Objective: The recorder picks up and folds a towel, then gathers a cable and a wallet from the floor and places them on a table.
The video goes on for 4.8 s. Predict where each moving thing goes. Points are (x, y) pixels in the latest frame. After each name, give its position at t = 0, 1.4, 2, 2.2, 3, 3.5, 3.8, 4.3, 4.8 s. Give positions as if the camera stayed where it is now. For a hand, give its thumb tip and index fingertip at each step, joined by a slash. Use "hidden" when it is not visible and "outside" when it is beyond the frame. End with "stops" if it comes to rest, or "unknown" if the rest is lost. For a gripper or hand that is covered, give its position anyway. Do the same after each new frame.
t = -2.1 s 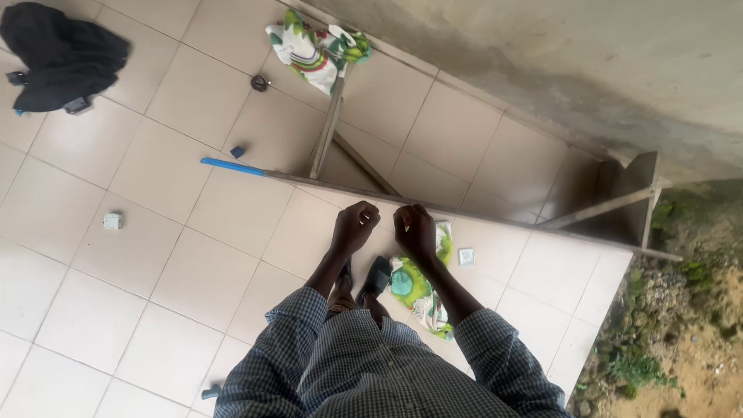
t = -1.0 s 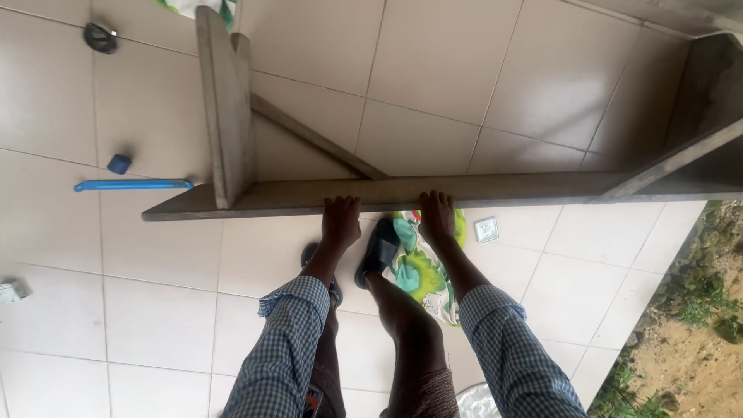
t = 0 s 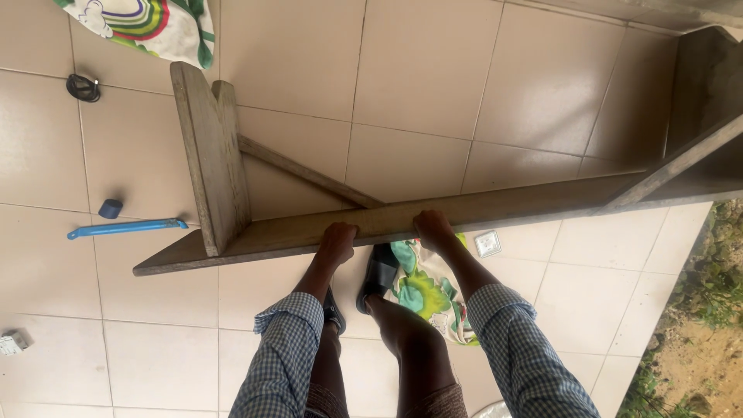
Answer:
long wooden bench: (482, 214) (496, 270) (494, 288) (489, 300) (497, 252) (505, 206) (513, 192) (521, 209) (537, 220)
left hand: (345, 245)/(350, 238) (313, 273)/(329, 259) (313, 271)/(331, 256) (306, 272)/(335, 247) (328, 193)/(324, 201) (325, 123)/(318, 134) (344, 145)/(350, 84) (378, 163)/(352, 91) (372, 150)/(376, 97)
right hand: (426, 235)/(423, 229) (440, 255)/(433, 256) (449, 270)/(446, 274) (442, 270)/(439, 274) (464, 216)/(459, 211) (435, 138)/(433, 147) (438, 114)/(432, 122) (452, 157)/(480, 119) (449, 169)/(487, 129)

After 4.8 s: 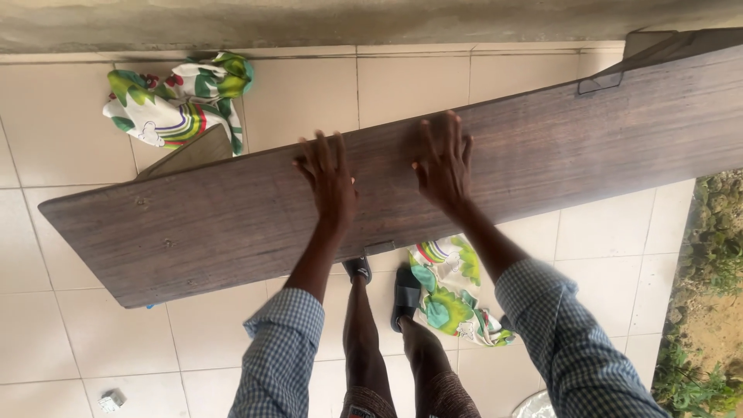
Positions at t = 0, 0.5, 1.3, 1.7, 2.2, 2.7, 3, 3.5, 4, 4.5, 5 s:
long wooden bench: (482, 166) (506, 173) (506, 173) (506, 173) (506, 173) (506, 173) (506, 173) (506, 173) (482, 173) (477, 182) (455, 202)
left hand: (351, 173)/(335, 133) (398, 217)/(392, 205) (512, 183)/(499, 185) (570, 164)/(551, 165) (635, 154)/(618, 157) (652, 143)/(635, 149) (627, 151)/(607, 164) (593, 155)/(561, 177) (583, 172)/(557, 173) (607, 181)/(570, 190) (603, 185)/(570, 196)
right hand: (415, 162)/(427, 119) (464, 220)/(489, 197) (544, 194)/(557, 189) (576, 184)/(585, 178) (658, 162)/(657, 153) (687, 150)/(683, 142) (696, 144)/(711, 144) (709, 131)/(679, 132) (709, 100)/(706, 112) (708, 119)/(705, 122) (706, 121)/(699, 125)

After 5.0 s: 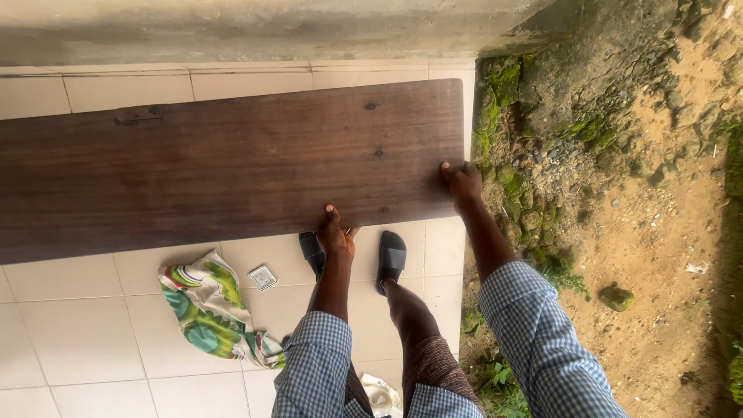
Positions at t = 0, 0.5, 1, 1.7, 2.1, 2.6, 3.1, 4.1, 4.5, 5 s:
long wooden bench: (104, 182) (103, 188) (123, 161) (159, 54) stops
left hand: (331, 203)/(328, 208) (331, 204)/(315, 214) (352, 177)/(337, 186) (364, 156)/(368, 161) (333, 183)/(339, 177) (240, 305)/(244, 287) (67, 376)/(72, 359) outside outside outside
right hand: (443, 164)/(448, 166) (444, 166)/(448, 183) (472, 140)/(474, 151) (461, 132)/(468, 113) (347, 211)/(342, 181) (258, 326)/(236, 299) (104, 393)/(54, 374) outside outside outside

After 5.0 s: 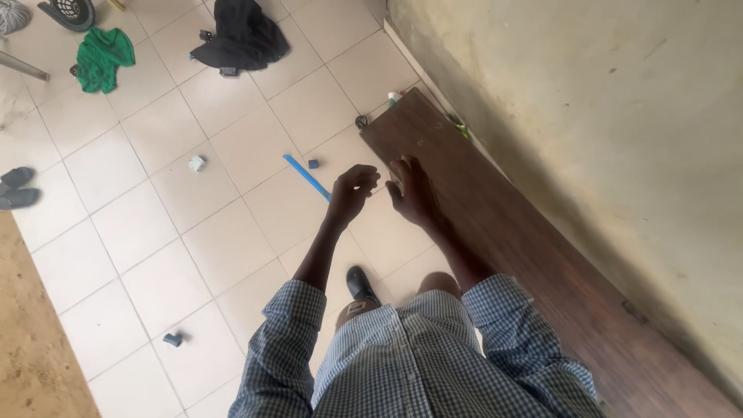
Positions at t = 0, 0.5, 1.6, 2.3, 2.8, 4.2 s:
long wooden bench: (528, 267) (528, 267) (528, 267) (528, 267) (482, 215) (488, 222)
left hand: (371, 180)/(376, 172) (368, 140)/(374, 132) (358, 108)/(359, 109) (367, 98)/(363, 94) (374, 101)/(374, 104) (392, 108)/(395, 102)
right hand: (389, 182)/(396, 160) (383, 151)/(392, 130) (377, 142)/(388, 142) (372, 139)/(374, 146) (373, 140)/(367, 157) (400, 136)/(390, 156)

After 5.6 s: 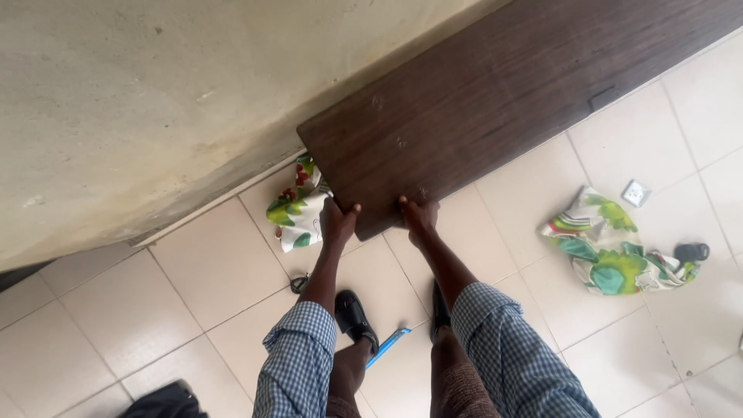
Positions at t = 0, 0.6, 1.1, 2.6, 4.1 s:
long wooden bench: (609, 29) (584, 47) (649, 69) stops
white and green patterned towel: (297, 209) (297, 209) (297, 209) (292, 211) outside
left hand: (358, 205)/(340, 201) (348, 218)/(337, 208) (342, 284)/(343, 275) (296, 267)/(304, 273) outside
right hand: (403, 197)/(424, 199) (391, 211)/(399, 210) (365, 273)/(372, 265) (305, 243)/(299, 236) outside

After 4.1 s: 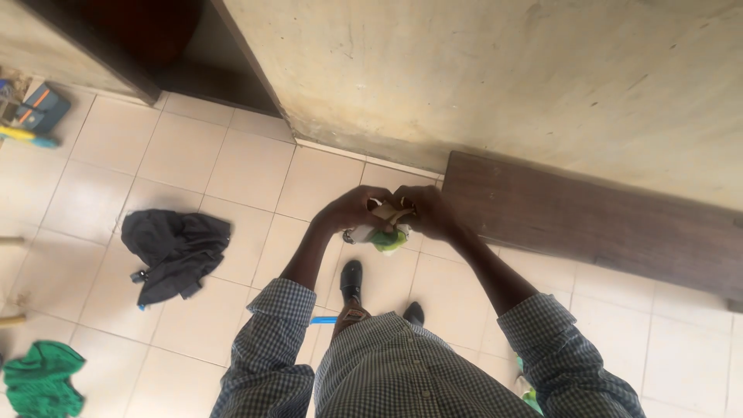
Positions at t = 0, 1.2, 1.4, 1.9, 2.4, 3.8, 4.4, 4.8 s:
white and green patterned towel: (383, 226) (411, 236) (411, 229) (404, 219) (421, 225) (293, 267) (212, 289) (145, 304)
left hand: (389, 233)/(398, 206) (390, 195)/(375, 161) (412, 229)/(397, 205) (371, 248)/(365, 214) (382, 247)/(369, 222) (228, 300)/(225, 291) (175, 328)/(170, 323) (95, 381)/(98, 356)
right hand: (396, 218)/(398, 206) (403, 208)/(401, 187) (400, 193)/(409, 185) (451, 178)/(442, 160) (467, 163)/(464, 151) (354, 210)/(352, 200) (259, 223)/(254, 215) (223, 218)/(247, 207)

